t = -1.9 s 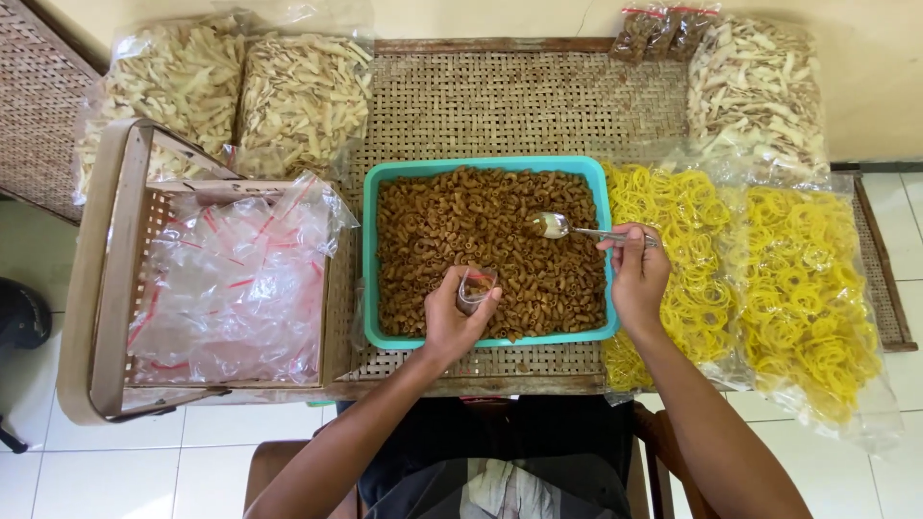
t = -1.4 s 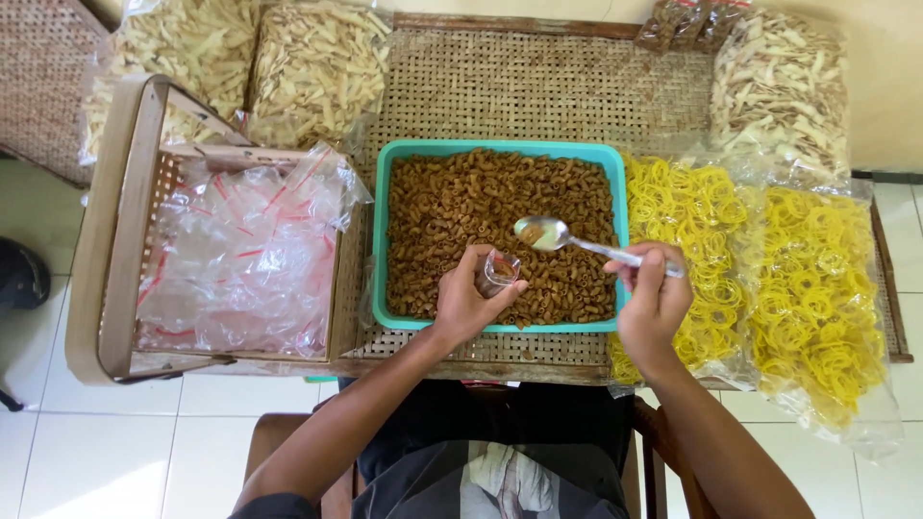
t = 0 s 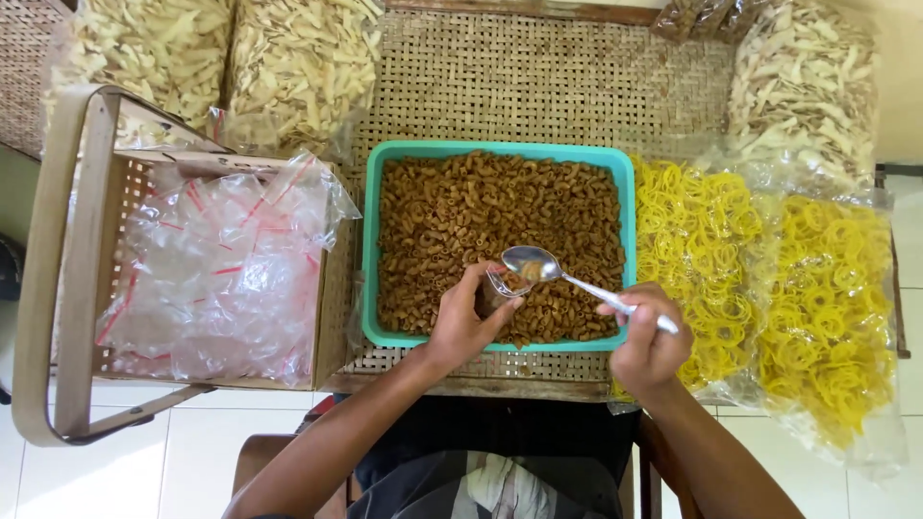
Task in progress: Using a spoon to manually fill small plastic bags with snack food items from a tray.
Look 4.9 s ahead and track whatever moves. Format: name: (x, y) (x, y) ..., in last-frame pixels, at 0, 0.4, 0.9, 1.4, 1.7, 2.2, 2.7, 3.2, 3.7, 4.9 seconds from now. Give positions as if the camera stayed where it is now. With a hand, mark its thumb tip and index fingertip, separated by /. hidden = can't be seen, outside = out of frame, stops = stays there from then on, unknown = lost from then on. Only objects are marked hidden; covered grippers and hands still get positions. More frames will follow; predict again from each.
metal spoon: (580, 285) (595, 233) (604, 234) (589, 275) (577, 287) (591, 238) (580, 229) stops
small clear zip bag: (500, 288) (502, 285) (483, 294) (492, 293) (491, 292) (489, 297) (528, 310) (597, 287) (598, 292) (604, 284)
left hand: (518, 303)/(501, 270) (512, 297)/(502, 271) (515, 299)/(493, 282) (517, 301)/(502, 282) (519, 303)/(499, 278) (508, 296)/(490, 272) (551, 302)/(536, 281) (582, 272)/(584, 259) (578, 263)/(587, 259) (583, 253)/(582, 250)
right hand: (651, 301)/(623, 299) (639, 245)/(618, 240) (664, 245)/(641, 244) (665, 290)/(635, 289) (645, 321)/(614, 311) (639, 242)/(642, 241) (616, 250)/(633, 238) (598, 265)/(591, 267) (589, 265)/(587, 265) (602, 259)/(592, 250)

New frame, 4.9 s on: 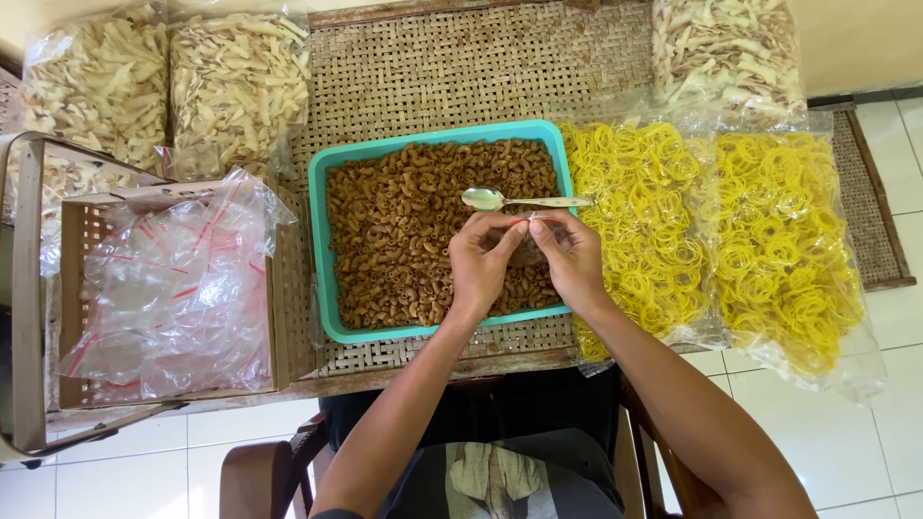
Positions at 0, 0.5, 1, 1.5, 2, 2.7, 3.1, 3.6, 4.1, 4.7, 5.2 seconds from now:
small clear zip bag: (526, 242) (537, 238) (542, 86) outside outside stops
small clear zip bag: hidden hidden hidden hidden hidden hidden hidden (236, 252) (467, 254) (484, 230) (474, 228)
left hand: (518, 221)/(518, 219) (520, 216)/(523, 216) (500, 83)/(507, 93) outside outside (369, 156)/(356, 152) (225, 247)/(212, 281) (258, 255)/(227, 234) (456, 254)/(462, 241) (504, 238)/(490, 240) (483, 230)/(486, 237)
right hand: (534, 223)/(525, 216) (545, 211)/(530, 219) (535, 221)/(520, 208) (509, 246)/(496, 238) (506, 252)/(491, 248) (486, 208)/(490, 187) (452, 195)/(453, 168) (462, 196)/(457, 184) (485, 232)/(473, 233) (497, 229)/(492, 236) (493, 230)/(488, 234)

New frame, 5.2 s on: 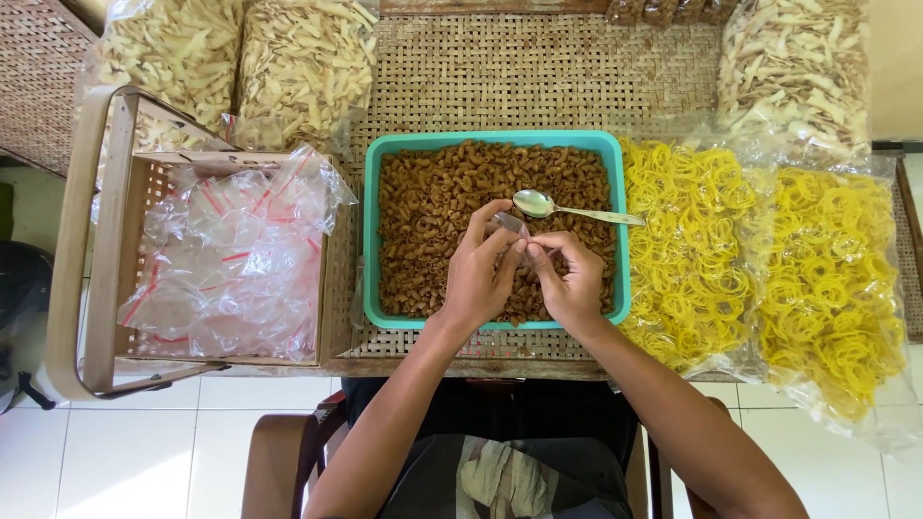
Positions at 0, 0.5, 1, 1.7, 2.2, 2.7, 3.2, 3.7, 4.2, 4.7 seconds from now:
metal spoon: (575, 212) (575, 212) (575, 212) (575, 212) (575, 212) (557, 202) (579, 199) (591, 196) (575, 232) (536, 251)
small clear zip bag: (512, 235) (524, 251) (516, 255) (507, 264) (493, 247) (476, 258) (460, 268) (476, 278) (466, 274) (482, 265)
left hand: (520, 238)/(523, 245) (526, 279)/(526, 221) (510, 276)/(509, 250) (506, 288)/(502, 266) (509, 276)/(492, 223) (497, 263)/(487, 235) (490, 274)/(470, 246) (507, 317)/(488, 260) (499, 269)/(480, 266) (511, 278)/(480, 243)
right hand: (530, 239)/(525, 243) (540, 245)/(529, 251) (508, 271)/(507, 269) (499, 280)/(495, 281) (605, 217)/(641, 193) (598, 201)/(579, 200) (619, 201)/(600, 199) (646, 203)/(624, 202) (647, 215)/(624, 225) (598, 268)/(574, 267)

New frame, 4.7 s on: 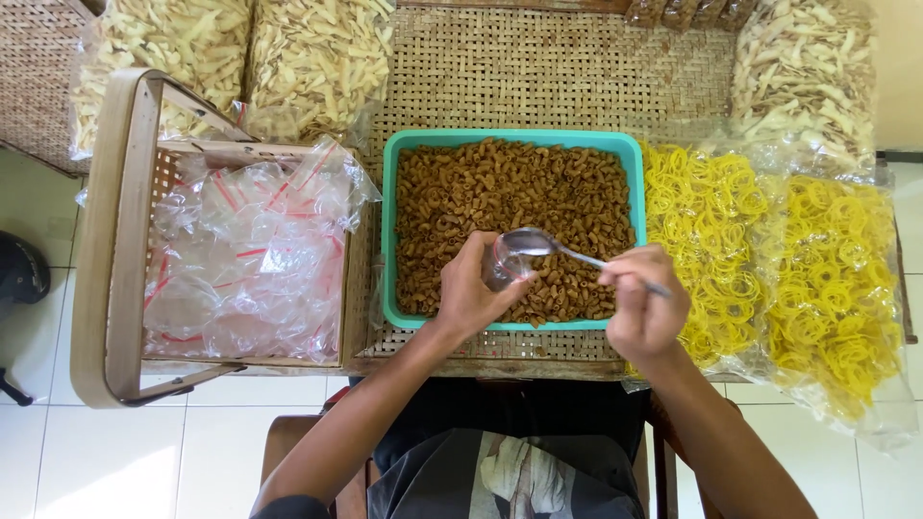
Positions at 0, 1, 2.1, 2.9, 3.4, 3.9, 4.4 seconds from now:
metal spoon: (580, 257) (621, 220) (625, 211) (608, 215) (625, 220) (618, 221) (611, 218)
right hand: (632, 273)/(605, 271) (673, 226)/(653, 227) (675, 216)/(656, 217) (645, 215)/(624, 218) (677, 223)/(657, 226) (662, 229)/(638, 228) (658, 217)/(635, 216)

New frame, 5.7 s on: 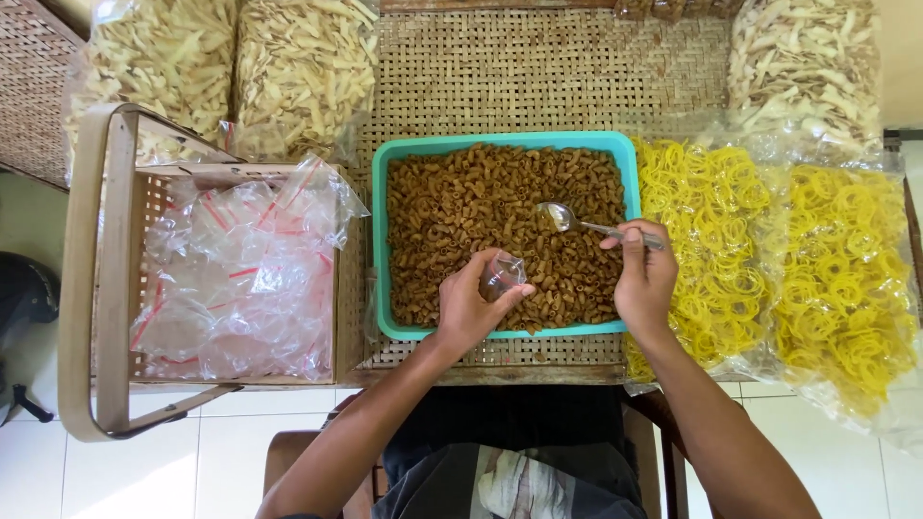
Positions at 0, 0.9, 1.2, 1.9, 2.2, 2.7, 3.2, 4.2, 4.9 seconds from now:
metal spoon: (596, 226) (614, 223) (605, 231) (578, 269) (600, 219) (616, 218) (580, 270) (619, 226) (600, 225)
right hand: (638, 228)/(619, 229) (651, 228)/(633, 229) (645, 224)/(626, 230) (631, 275)/(612, 278) (637, 222)/(612, 218) (664, 219)/(636, 219) (638, 269)/(613, 271) (675, 229)/(649, 230) (638, 222)/(615, 224)

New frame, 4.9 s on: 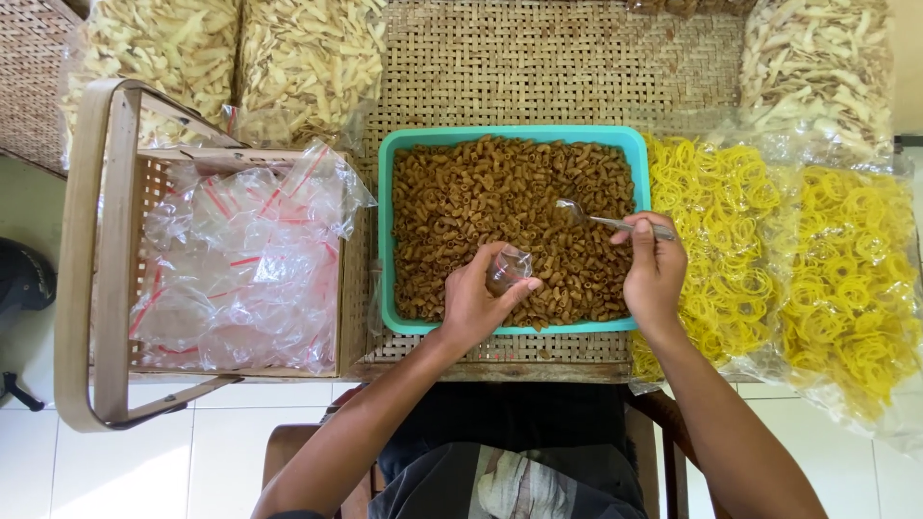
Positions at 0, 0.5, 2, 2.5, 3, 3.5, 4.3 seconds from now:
metal spoon: (610, 222) (625, 226) (618, 234) (615, 218) (616, 222) (598, 258) (619, 221)
right hand: (648, 220)/(625, 221) (682, 229)/(658, 231) (676, 239)/(652, 239) (651, 224)/(631, 224) (668, 221)/(645, 222) (655, 256)/(633, 257) (669, 221)/(648, 223)

